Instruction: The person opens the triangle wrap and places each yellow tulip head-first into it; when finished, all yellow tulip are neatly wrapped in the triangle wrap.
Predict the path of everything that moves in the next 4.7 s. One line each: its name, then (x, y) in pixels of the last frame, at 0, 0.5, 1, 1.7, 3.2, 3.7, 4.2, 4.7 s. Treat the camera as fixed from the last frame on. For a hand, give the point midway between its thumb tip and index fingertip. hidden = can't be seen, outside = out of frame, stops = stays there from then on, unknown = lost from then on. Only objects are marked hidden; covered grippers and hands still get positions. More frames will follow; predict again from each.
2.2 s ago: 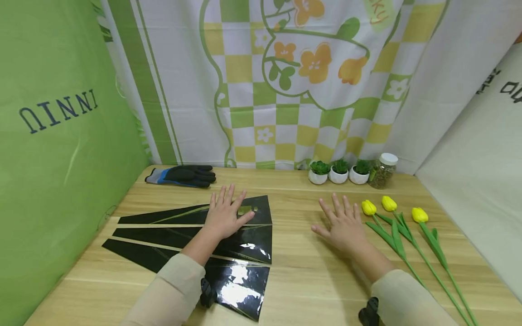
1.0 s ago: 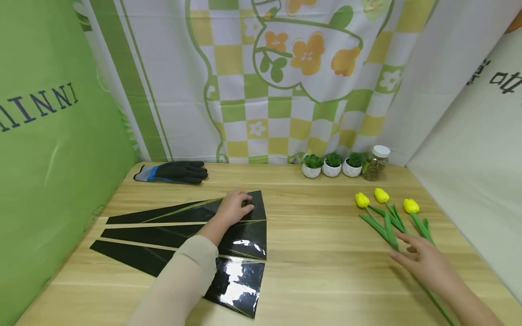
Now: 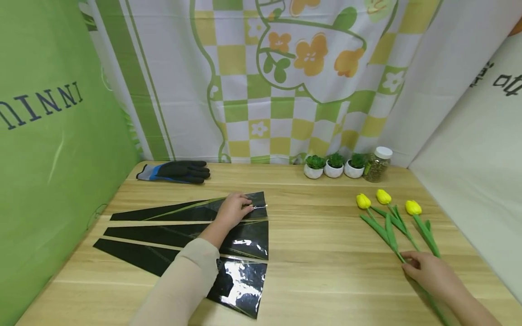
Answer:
yellow tulip: (396, 249) (379, 229) (356, 196) (338, 190) (288, 205) (285, 207) (289, 207) (290, 208)
right hand: (402, 258) (386, 237) (350, 207) (325, 193) (282, 205) (291, 202) (304, 198) (304, 202)

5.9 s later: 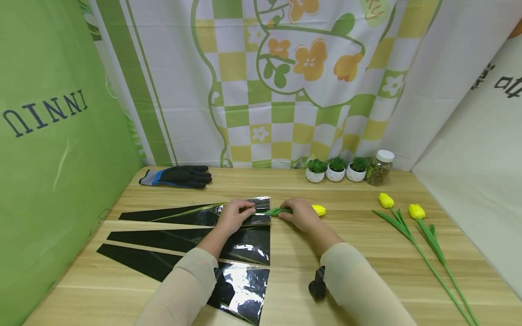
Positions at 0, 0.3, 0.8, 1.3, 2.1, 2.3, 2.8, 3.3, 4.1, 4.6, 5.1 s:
yellow tulip: (269, 213) (265, 213) (264, 213) (264, 213) (257, 212) (254, 211) (234, 211) (220, 209) (215, 210) stops
right hand: (283, 211) (280, 210) (307, 201) (317, 206) (306, 208) (303, 208) (285, 207) (276, 208) (270, 212) (278, 209) (310, 206)

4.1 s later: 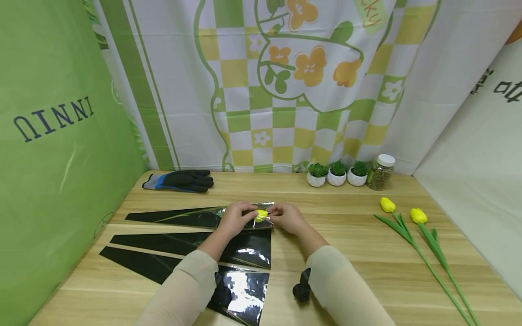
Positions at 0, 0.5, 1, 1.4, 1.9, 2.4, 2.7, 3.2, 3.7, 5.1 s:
yellow tulip: (416, 249) (416, 249) (416, 249) (416, 249) (416, 249) (416, 249) (419, 252) (413, 251) (386, 237) (340, 213)
left hand: (262, 210) (263, 213) (264, 213) (265, 209) (263, 206) (262, 205) (262, 203) (261, 210) (265, 229) (263, 242)
right hand: (271, 215) (279, 212) (310, 210) (341, 217) (396, 237) (423, 259) (426, 262) (420, 259) (392, 244) (330, 222)

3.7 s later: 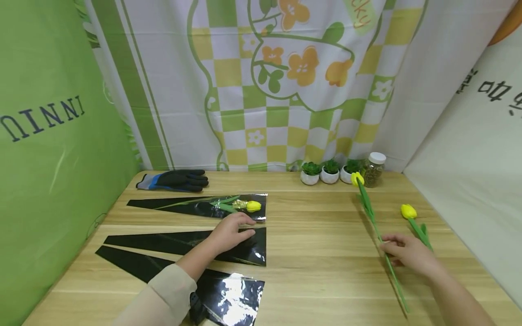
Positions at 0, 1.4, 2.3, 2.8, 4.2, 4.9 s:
yellow tulip: (378, 233) (333, 209) (327, 208) (328, 208) (325, 211) (322, 211)
left hand: (260, 228) (258, 240) (260, 236) stops
right hand: (384, 239) (324, 219) (317, 216) (315, 214) (314, 215) (310, 216)

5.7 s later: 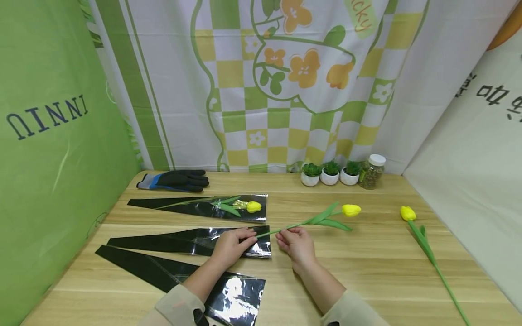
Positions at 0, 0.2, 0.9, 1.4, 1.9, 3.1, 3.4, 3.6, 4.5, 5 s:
yellow tulip: (300, 225) (299, 227) (295, 238) (294, 237) (295, 236) (278, 239) (268, 241) (265, 241) stops
right hand: (286, 229) (285, 231) (286, 242) (296, 231) (308, 229) (294, 239) (284, 241) (281, 242) (295, 235) (312, 238)

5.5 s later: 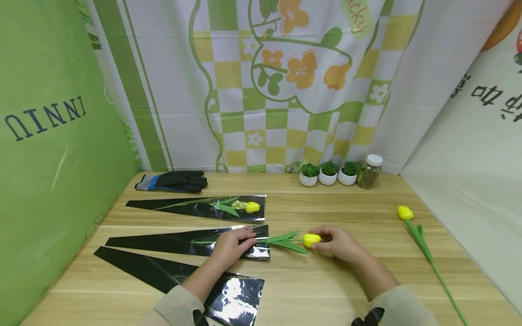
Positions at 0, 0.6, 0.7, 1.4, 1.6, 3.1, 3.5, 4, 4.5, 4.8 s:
yellow tulip: (259, 241) (242, 239) (239, 239) (222, 239) (218, 239) (208, 236) (207, 231) stops
black triangular flower wrap: (197, 242) (198, 242) (198, 242) (200, 241) (200, 241) (197, 237) (196, 232) stops
left hand: (261, 236) (261, 233) (261, 233) (262, 233) (262, 233) (258, 231) (257, 226) stops
right hand: (312, 239) (294, 235) (291, 235) (276, 237) (273, 238) (304, 237) (334, 237) (387, 238) (427, 254) (433, 263)

